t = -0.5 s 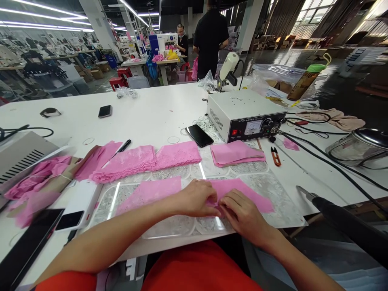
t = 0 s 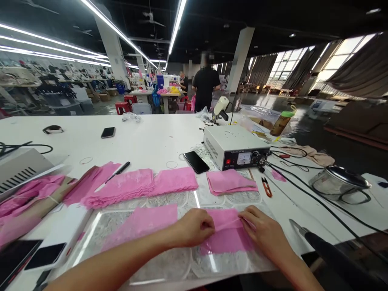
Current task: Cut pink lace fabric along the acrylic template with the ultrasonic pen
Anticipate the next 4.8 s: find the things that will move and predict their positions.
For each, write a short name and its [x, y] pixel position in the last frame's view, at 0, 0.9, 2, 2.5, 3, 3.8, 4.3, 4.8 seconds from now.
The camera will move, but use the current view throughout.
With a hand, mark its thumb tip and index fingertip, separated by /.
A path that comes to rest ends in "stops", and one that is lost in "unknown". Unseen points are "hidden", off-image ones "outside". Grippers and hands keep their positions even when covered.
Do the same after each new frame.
black ultrasonic pen: [343, 264] [343, 264] [343, 264] [343, 264] [343, 264] [343, 264] [343, 264] [360, 261]
pink fabric piece: [145, 224] [167, 229] [155, 226] [158, 212] stops
left hand: [210, 232]/[212, 239] [159, 222]/[154, 225] [135, 246]/[148, 235] [150, 236]/[162, 231] [207, 229]/[220, 220] [208, 233]/[222, 219] [240, 239]/[255, 231] [242, 242]/[256, 234]
right hand: [243, 215]/[237, 216] [190, 213]/[188, 216] [184, 242]/[174, 247] [207, 230]/[196, 226] [281, 235]/[273, 230] [272, 230]/[278, 241] [303, 257]/[302, 261] unknown

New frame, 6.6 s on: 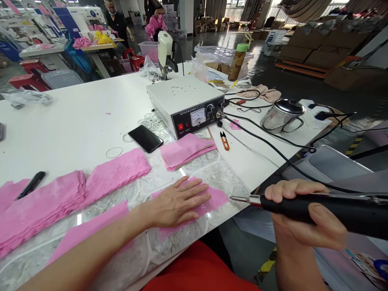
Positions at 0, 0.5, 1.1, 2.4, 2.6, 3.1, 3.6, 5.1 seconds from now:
black ultrasonic pen: [336, 212] [280, 225] [204, 242] [179, 261] [174, 263] [165, 272] [131, 261] [81, 288]
left hand: [198, 218]/[210, 197] [162, 228]/[170, 215] [159, 236]/[163, 234] [160, 236]/[170, 215] [160, 236]/[170, 216] [159, 235]/[169, 215] [100, 278]/[118, 252] [103, 288]/[119, 259]

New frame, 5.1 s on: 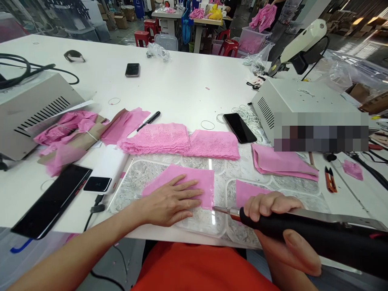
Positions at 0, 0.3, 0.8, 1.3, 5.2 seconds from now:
left hand: [192, 215]/[202, 205] [191, 214]/[202, 205] [192, 215]/[201, 205] [191, 215]/[202, 205] [135, 196]/[154, 195]
right hand: [290, 234]/[277, 214] [287, 234]/[277, 219] [288, 232]/[277, 213] [280, 229]/[273, 217] unknown

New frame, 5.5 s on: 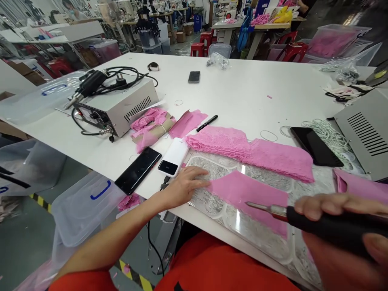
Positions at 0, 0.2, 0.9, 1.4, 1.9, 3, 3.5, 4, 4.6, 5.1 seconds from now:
black ultrasonic pen: [349, 230] [319, 209] [279, 196] [276, 194] [281, 194] [331, 173] [329, 172] [328, 174] [321, 176] [320, 176]
left hand: [192, 182]/[210, 185] [191, 182]/[211, 186] [190, 183]/[211, 186] [190, 184]/[210, 187] [191, 185]/[210, 187] [204, 193]/[214, 190] [204, 192]/[214, 189] [204, 192]/[214, 190] [204, 194]/[214, 190] [204, 196]/[214, 192]
right hand: [348, 224]/[335, 207] [290, 201]/[284, 187] [252, 189]/[249, 179] [247, 187]/[246, 180] [256, 185]/[256, 177] [286, 163]/[289, 157] [285, 162]/[287, 156] [282, 163]/[283, 160] [278, 166]/[278, 160] [275, 167]/[275, 163]

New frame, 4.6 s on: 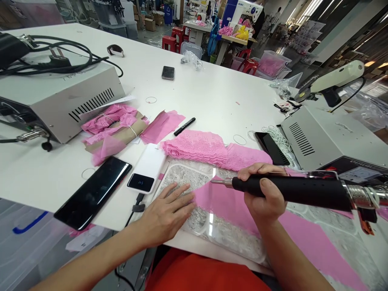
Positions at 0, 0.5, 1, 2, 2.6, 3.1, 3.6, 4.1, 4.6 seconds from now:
black ultrasonic pen: [299, 190] [299, 191] [290, 193] [271, 199] [339, 195] [329, 193] [376, 207] [370, 209] outside
right hand: [261, 179]/[261, 174] [260, 181]/[259, 177] [251, 183]/[251, 179] [234, 190]/[235, 186] [294, 180]/[293, 176] [287, 179]/[288, 176] [317, 188]/[319, 184] [318, 190]/[318, 187] [343, 198]/[343, 195]

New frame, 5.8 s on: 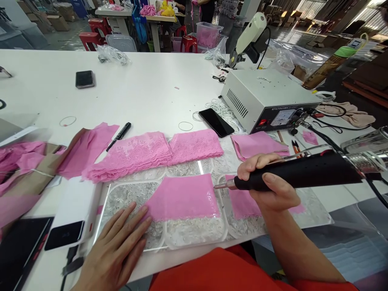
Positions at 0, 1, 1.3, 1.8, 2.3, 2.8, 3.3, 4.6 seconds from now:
black ultrasonic pen: [303, 171] [308, 175] [305, 178] [305, 181] [355, 165] [333, 165] [326, 166] [351, 174]
left hand: [139, 238]/[153, 219] [139, 238]/[153, 220] [139, 238]/[154, 219] [140, 239]/[154, 219] [171, 235]/[187, 221] [236, 229]/[241, 215] [236, 231]/[243, 217] [237, 238]/[244, 225]
right hand: [265, 175]/[260, 168] [273, 183]/[266, 173] [273, 190]/[264, 180] [269, 193]/[261, 185] [306, 163]/[300, 158] [292, 163]/[288, 157] [284, 163]/[282, 159] [316, 185]/[301, 176]

